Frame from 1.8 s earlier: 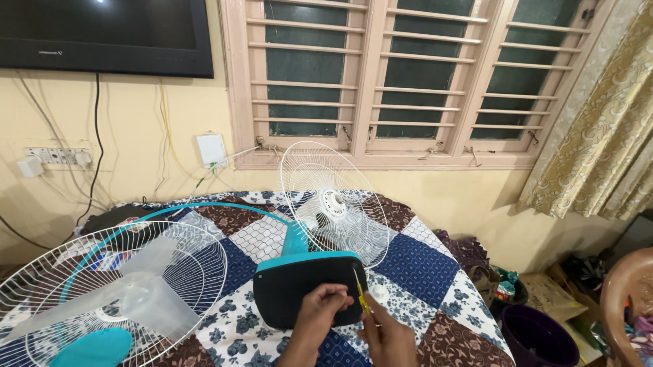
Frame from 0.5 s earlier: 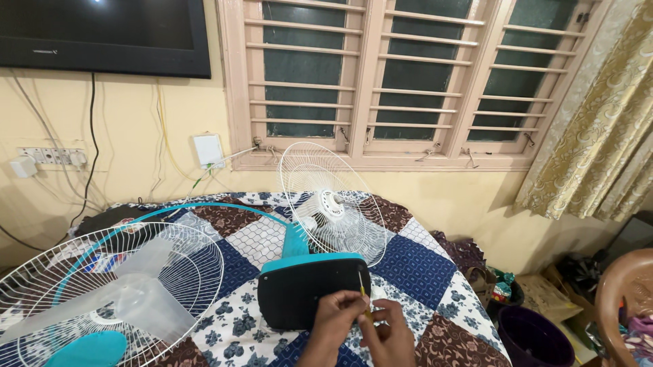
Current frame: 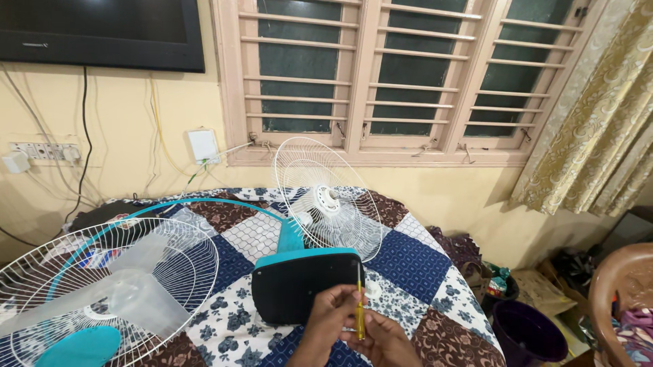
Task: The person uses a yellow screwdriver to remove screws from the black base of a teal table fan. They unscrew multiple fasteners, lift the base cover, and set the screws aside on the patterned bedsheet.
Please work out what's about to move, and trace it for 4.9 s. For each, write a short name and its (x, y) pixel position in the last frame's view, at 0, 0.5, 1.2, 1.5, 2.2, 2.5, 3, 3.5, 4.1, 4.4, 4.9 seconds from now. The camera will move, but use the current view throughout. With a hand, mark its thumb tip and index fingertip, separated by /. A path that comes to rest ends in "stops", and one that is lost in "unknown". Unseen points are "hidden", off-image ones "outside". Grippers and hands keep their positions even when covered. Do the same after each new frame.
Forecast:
yellow screwdriver: (360, 311) (366, 306) (365, 302) (361, 309) (366, 308) (362, 303) (362, 300) (362, 300) (365, 295) (365, 304) (365, 305)
left hand: (357, 295)/(363, 296) (338, 290)/(340, 288) (351, 287)/(349, 276) (337, 281)/(340, 269) (355, 264)/(350, 248) (355, 264)/(345, 252) (354, 262)/(345, 251) (349, 258)/(343, 248) (350, 303)/(348, 289) (365, 293)/(365, 296) (361, 291)/(366, 294)
right hand: (370, 316)/(351, 313) (361, 322)/(365, 318) (361, 318)/(360, 306) (366, 320)/(355, 315) (371, 316)/(358, 312) (368, 314)/(356, 311) (367, 309)/(355, 307) (369, 308)/(356, 308) (363, 307)/(367, 304) (360, 312)/(369, 303) (402, 308)/(420, 284)

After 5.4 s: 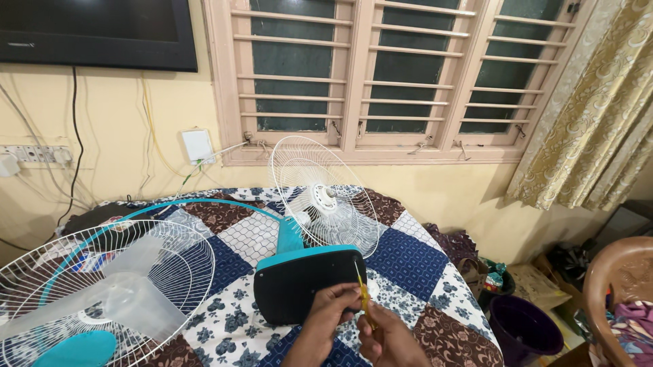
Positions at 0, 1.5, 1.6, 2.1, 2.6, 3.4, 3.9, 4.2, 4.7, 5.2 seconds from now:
yellow screwdriver: (364, 295) (377, 301) (376, 301) (373, 300) (369, 299) (368, 297) (364, 287) (362, 287) (359, 280) (366, 303)
left hand: (356, 290)/(362, 288) (350, 273)/(343, 261) (349, 268)/(347, 244) (351, 265)/(360, 253) (351, 266)/(361, 253) (351, 266)/(361, 253) (348, 269)/(358, 251) (341, 271)/(342, 251) (356, 280)/(363, 290) (358, 285)/(366, 289)
right hand: (372, 302)/(359, 308) (383, 310)/(375, 295) (386, 306)/(374, 295) (385, 299)/(363, 291) (376, 297)/(357, 287) (376, 298)/(359, 288) (371, 295)/(365, 289) (365, 296)/(372, 292) (358, 298)/(364, 295) (385, 301)/(365, 314)

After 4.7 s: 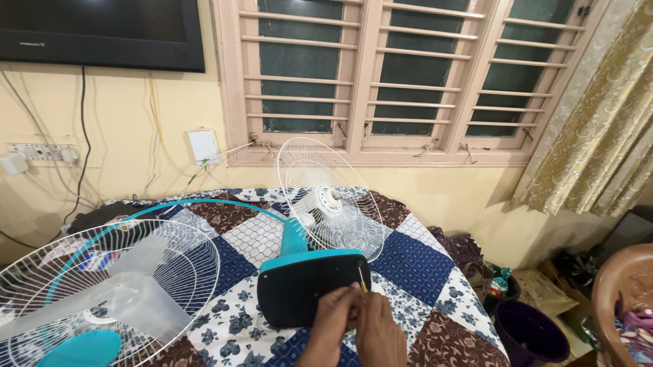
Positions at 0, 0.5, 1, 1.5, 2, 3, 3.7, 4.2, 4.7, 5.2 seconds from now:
yellow screwdriver: (363, 286) (370, 310) (369, 297) (367, 303) (366, 320) (377, 311) (369, 298) (369, 304) stops
left hand: (360, 287)/(367, 297) (362, 292)/(370, 296) (356, 291)/(364, 295) (358, 292)/(364, 293) (364, 292)/(370, 294) (360, 271)/(363, 254) (357, 275)/(362, 254) (354, 293)/(351, 280) (360, 293)/(370, 297) (357, 293)/(367, 295)
right hand: (362, 305)/(368, 302) (389, 308)/(368, 321) (369, 311)/(363, 316) (361, 315)/(371, 290) (390, 317)/(379, 317) (388, 313)/(369, 322) (380, 310)/(364, 317) (364, 316)/(373, 303) (377, 315)/(380, 302) (375, 316)/(363, 319)

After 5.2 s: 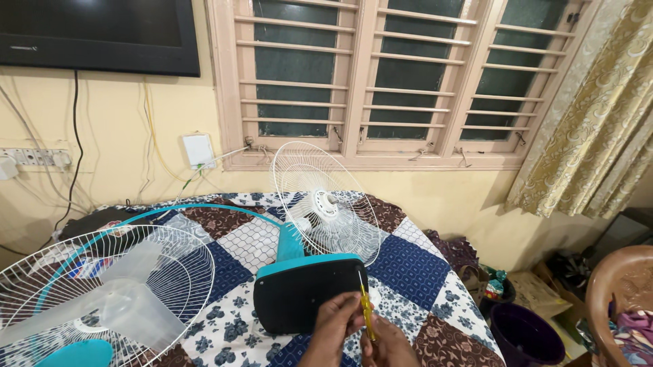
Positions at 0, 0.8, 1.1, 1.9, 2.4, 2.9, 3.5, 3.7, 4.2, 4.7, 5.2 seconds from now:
yellow screwdriver: (366, 309) (368, 313) (366, 314) (401, 304) (390, 327) (388, 324) hidden hidden hidden (393, 340) hidden
left hand: (357, 296)/(367, 298) (367, 290)/(362, 286) (361, 290)/(364, 290) (347, 294)/(352, 295) (352, 302)/(351, 296) (338, 298)/(339, 293) (336, 289)/(333, 277) (336, 294)/(336, 280) (345, 289)/(345, 280) (354, 287)/(351, 266) (355, 289)/(352, 266)
right hand: (375, 319)/(363, 322) (364, 327)/(375, 317) (394, 311)/(373, 324) (400, 320)/(404, 323) (388, 337)/(399, 333) (385, 321)/(391, 318) (358, 277)/(361, 265) (358, 276)/(364, 267) (359, 276)/(363, 268) (363, 276)/(366, 267) (366, 275)/(367, 268)

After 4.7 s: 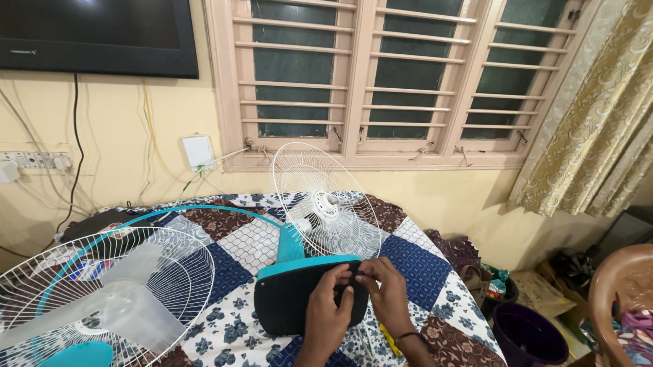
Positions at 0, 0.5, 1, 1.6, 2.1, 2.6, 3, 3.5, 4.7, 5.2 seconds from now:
small black rubber foot with screw: (359, 273) (361, 273) (357, 285) (366, 290) (349, 286) (349, 286) (348, 287) (349, 288) hidden hidden
left hand: (351, 288)/(347, 267) (352, 290)/(348, 267) (346, 293)/(344, 266) (361, 301)/(360, 290) (344, 289)/(346, 284) (346, 291)/(347, 286) (347, 293)/(345, 284) (346, 292)/(345, 286) (256, 320)/(261, 323) (350, 317)/(348, 313)
right hand: (359, 277)/(362, 268) (362, 275)/(363, 269) (360, 290)/(357, 285) (368, 297)/(370, 290) (355, 299)/(352, 292) (356, 293)/(352, 286) (353, 294)/(350, 290) (358, 294)/(350, 289) (320, 322)/(322, 325) (386, 326)/(392, 309)

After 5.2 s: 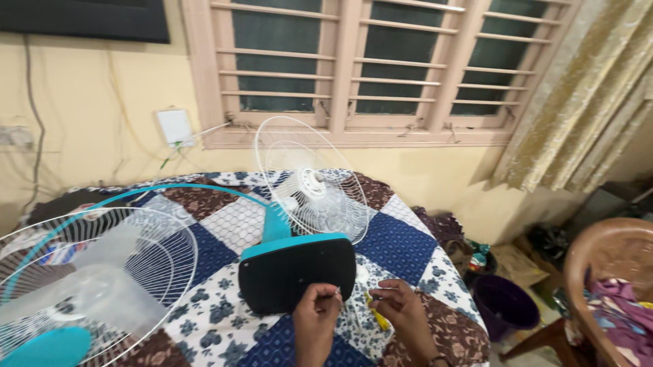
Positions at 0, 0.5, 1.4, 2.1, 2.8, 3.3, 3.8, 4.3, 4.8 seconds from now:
teal table fan with black base: (294, 242) (294, 242) (294, 242) (294, 242) (294, 242) (299, 241) (295, 239) (302, 211) (307, 195)
left hand: (339, 297)/(336, 293) (376, 292)/(374, 286) (384, 282)/(385, 280) (364, 281)/(365, 276) (328, 289)/(331, 282) (256, 299)/(255, 292) (262, 305)/(241, 285) (269, 300)/(241, 271) (254, 302)/(239, 282)
right hand: (375, 305)/(380, 288) (391, 302)/(399, 283) (397, 295)/(393, 286) (399, 283)/(398, 283) (389, 291)/(386, 289) (339, 281)/(356, 253) (335, 283)/(343, 263) (343, 253)/(346, 247) (349, 227)/(353, 227)

